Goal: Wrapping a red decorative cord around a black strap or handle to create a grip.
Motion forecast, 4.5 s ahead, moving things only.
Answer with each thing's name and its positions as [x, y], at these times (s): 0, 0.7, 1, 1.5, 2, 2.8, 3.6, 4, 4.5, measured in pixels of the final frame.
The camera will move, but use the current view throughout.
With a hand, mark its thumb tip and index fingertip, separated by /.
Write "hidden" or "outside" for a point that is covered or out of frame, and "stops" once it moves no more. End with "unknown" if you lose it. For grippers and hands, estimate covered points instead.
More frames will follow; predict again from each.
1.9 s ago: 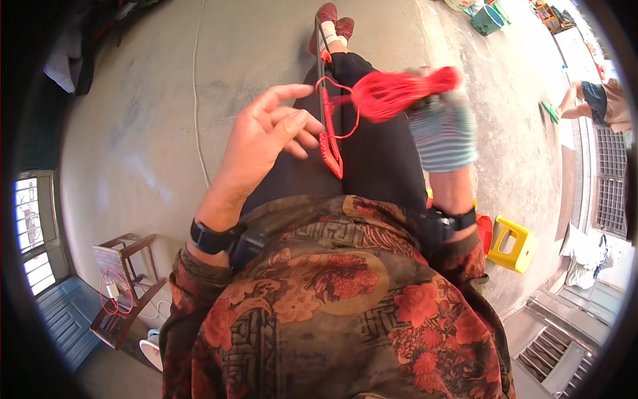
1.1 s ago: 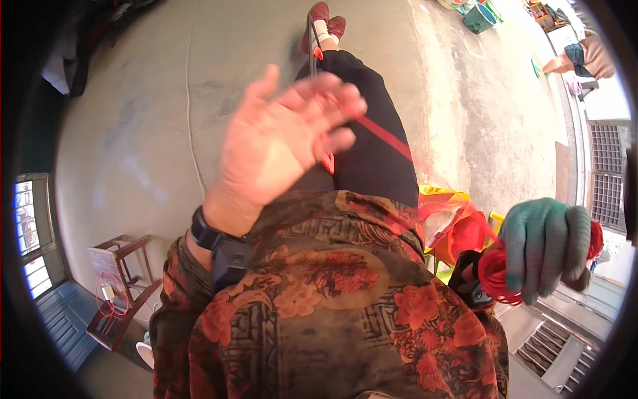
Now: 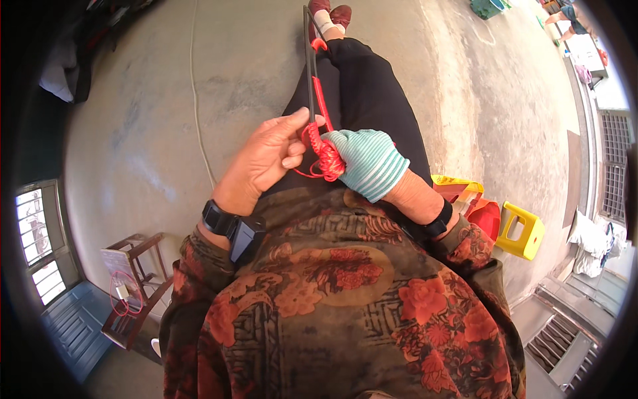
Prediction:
red cord bundle: [330, 160] [350, 158] [462, 132] [378, 125] [301, 127] [58, 212] [204, 141] [310, 131] [274, 119]
left hand: [299, 110]/[315, 120] [307, 172]/[306, 184] [295, 214]/[286, 224] [272, 120]/[301, 107] [309, 138]/[311, 125] [31, 215]/[42, 156] [216, 127]/[216, 116] [323, 152]/[311, 122] [263, 127]/[270, 114]
right hand: [331, 158]/[329, 143] [338, 163]/[340, 146] [477, 83]/[452, 85] [385, 143]/[392, 129] [331, 141]/[327, 107] [314, 101]/[309, 111] [368, 77]/[345, 103] [412, 143]/[397, 148] [347, 134]/[345, 111]

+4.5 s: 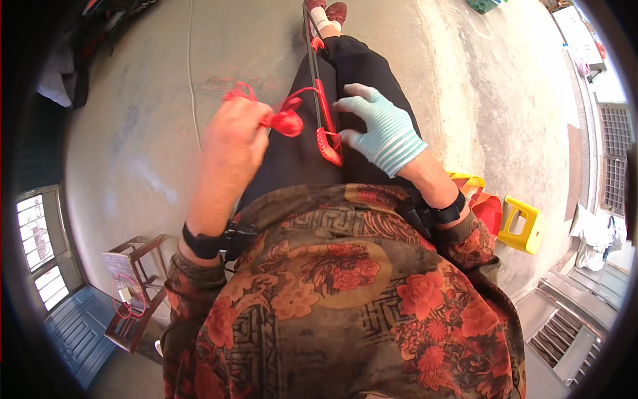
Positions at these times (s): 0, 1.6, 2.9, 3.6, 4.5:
red cord bundle: [271, 117] [338, 152] [306, 120] [46, 210] [248, 102]
left hand: [260, 125]/[267, 111] [241, 152]/[268, 153] [305, 126]/[307, 113] unknown
right hand: [345, 130]/[343, 107] [320, 174]/[324, 148] [332, 133]/[332, 97] [302, 102]/[293, 97] [401, 78]/[394, 78]

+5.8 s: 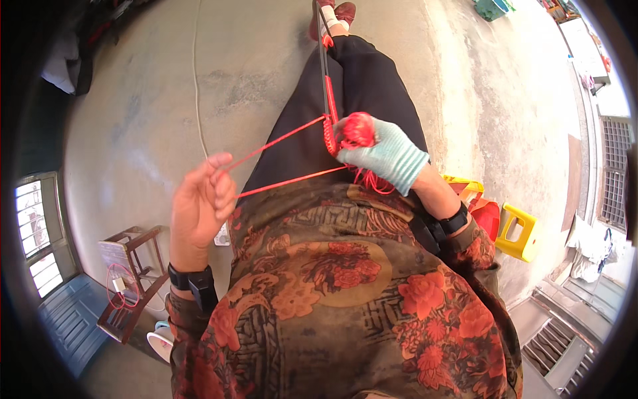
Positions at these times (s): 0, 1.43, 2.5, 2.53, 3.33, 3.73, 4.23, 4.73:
red cord bundle: [359, 140] [312, 118] [180, 113] [201, 115] [313, 113] [259, 113] [316, 131] [334, 106]
left hand: [200, 160]/[228, 155] [324, 129]/[308, 93] [151, 83]/[179, 65] [183, 82]/[201, 71] [335, 136]/[323, 104] [252, 91]/[265, 77] [309, 131]/[319, 100] [314, 117]/[316, 97]
right hand: [339, 156]/[340, 137] [345, 140]/[338, 94] [408, 69]/[388, 83] [432, 77]/[409, 89] [412, 97]/[375, 115] [404, 62]/[395, 60] [339, 138]/[336, 115] [371, 100]/[367, 93]

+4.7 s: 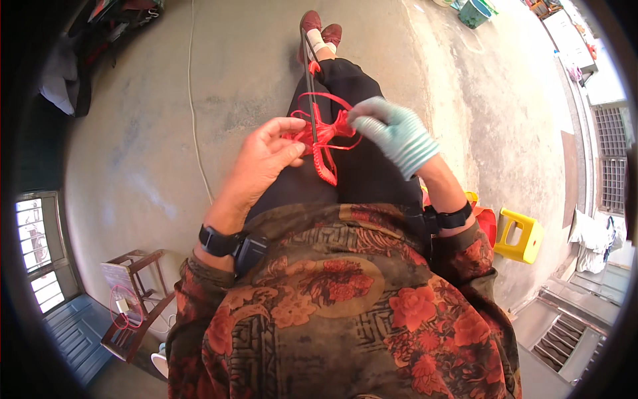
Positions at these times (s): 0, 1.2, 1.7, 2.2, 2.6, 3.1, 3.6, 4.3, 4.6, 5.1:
red cord bundle: [321, 131] [486, 263] [332, 170] [451, 140] [335, 151] [258, 128] [269, 135] [284, 146] [242, 119] [353, 110]
left hand: [303, 142]/[305, 122] [261, 92]/[329, 92] [229, 185]/[249, 185] [232, 194]/[251, 204] [303, 150]/[310, 142] [248, 121]/[260, 110] unknown
right hand: [355, 122]/[352, 116] [553, 176]/[515, 174] [315, 186]/[321, 160] [464, 95]/[442, 91] [342, 162]/[346, 142] [337, 124]/[349, 87] [311, 92]/[300, 103] [421, 117]/[399, 115] [349, 127]/[348, 114] [371, 105]/[372, 98]

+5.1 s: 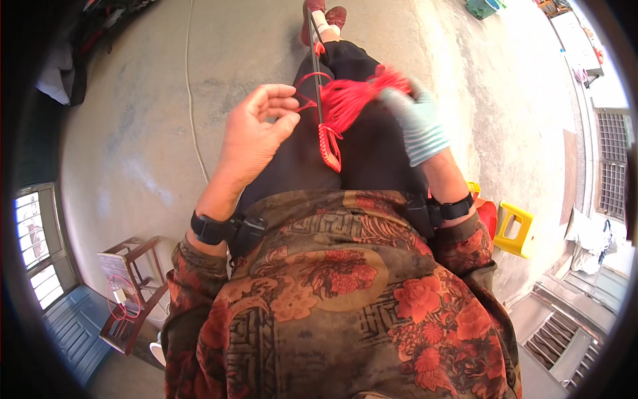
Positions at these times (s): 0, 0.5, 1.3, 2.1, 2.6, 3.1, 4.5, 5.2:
red cord bundle: [361, 95] [492, 180] [351, 150] [341, 163] [380, 120] [313, 128] [291, 133] [324, 129]
left hand: [296, 115]/[295, 89] [192, 88]/[242, 75] [213, 175]/[238, 173] [305, 133]/[316, 142] [277, 117]/[287, 104] [312, 136]/[315, 134] [305, 133]/[294, 108] [319, 136]/[314, 123]
right hand: [382, 90]/[381, 83] [524, 152]/[480, 126] [331, 170]/[340, 136] [344, 173]/[343, 148] [384, 117]/[385, 102] [331, 152]/[329, 106] [455, 120]/[429, 124] [335, 142]/[336, 125]

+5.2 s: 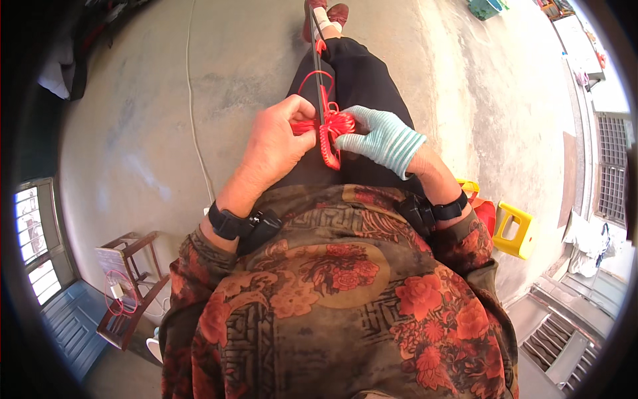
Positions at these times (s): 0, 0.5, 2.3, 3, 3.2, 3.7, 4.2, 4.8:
red cord bundle: [324, 125] [450, 109] [221, 101] [320, 121] [316, 131] [296, 128] [430, 96] [353, 156]
left hand: [318, 131]/[314, 119] [311, 97]/[353, 100] [177, 81]/[206, 62] [334, 141]/[320, 110] [327, 147]/[316, 112] [293, 125]/[300, 106] [313, 107]/[337, 98] [243, 176]/[259, 180]
right hand: [334, 138]/[336, 121] [506, 95]/[468, 79] [345, 104]/[367, 52] [422, 137]/[389, 147] [435, 150]/[406, 161] [330, 136]/[331, 108] [466, 101]/[446, 68] [326, 145]/[323, 152]

